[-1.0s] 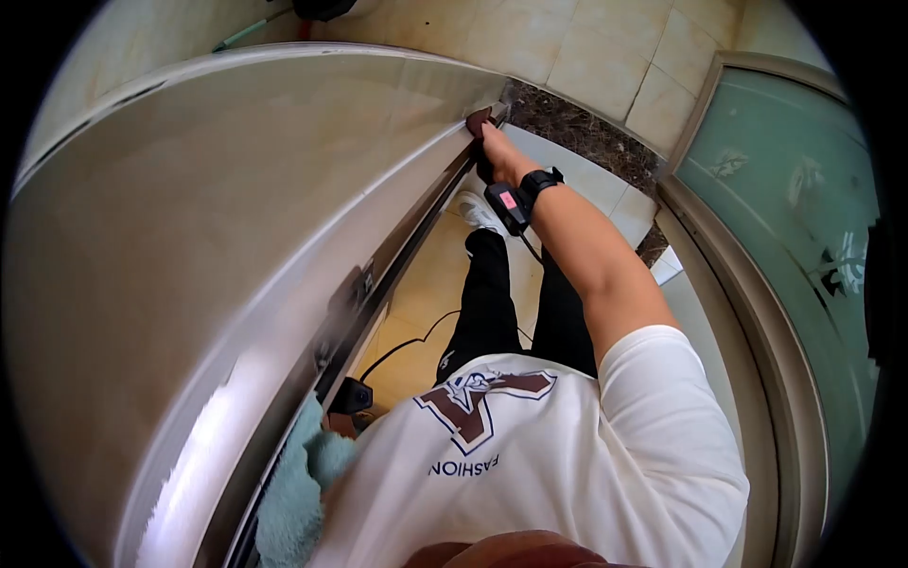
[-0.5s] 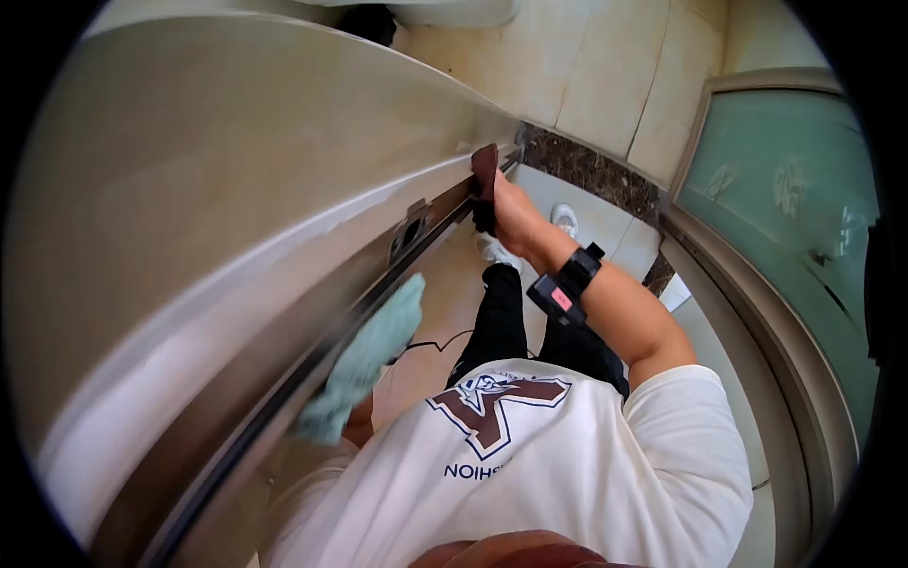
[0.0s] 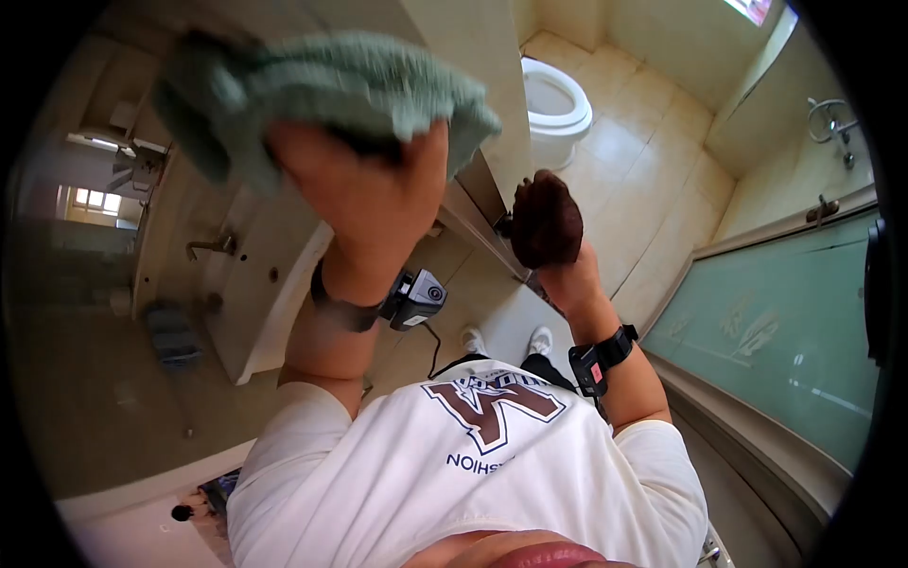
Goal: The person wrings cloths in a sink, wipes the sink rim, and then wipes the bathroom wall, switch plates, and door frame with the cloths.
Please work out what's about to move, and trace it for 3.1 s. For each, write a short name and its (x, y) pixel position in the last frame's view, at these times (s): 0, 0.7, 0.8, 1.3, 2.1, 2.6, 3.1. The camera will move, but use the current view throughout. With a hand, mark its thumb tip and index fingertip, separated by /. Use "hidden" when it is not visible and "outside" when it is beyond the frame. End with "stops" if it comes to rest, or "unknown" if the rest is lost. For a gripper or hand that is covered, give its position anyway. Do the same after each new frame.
green cloth: (333, 97) (436, 204) (444, 203) (439, 218) (431, 183) (401, 137) (379, 130)
dark brown cloth: (545, 220) (492, 199) (481, 195) (410, 171) (512, 168) (489, 66) (540, 101)
left hand: (465, 124)/(340, 55) (469, 207)/(462, 195) (475, 207)/(468, 193) (479, 224)/(457, 187) (464, 193)/(455, 149) (442, 157)/(410, 109) (429, 146)/(399, 99)

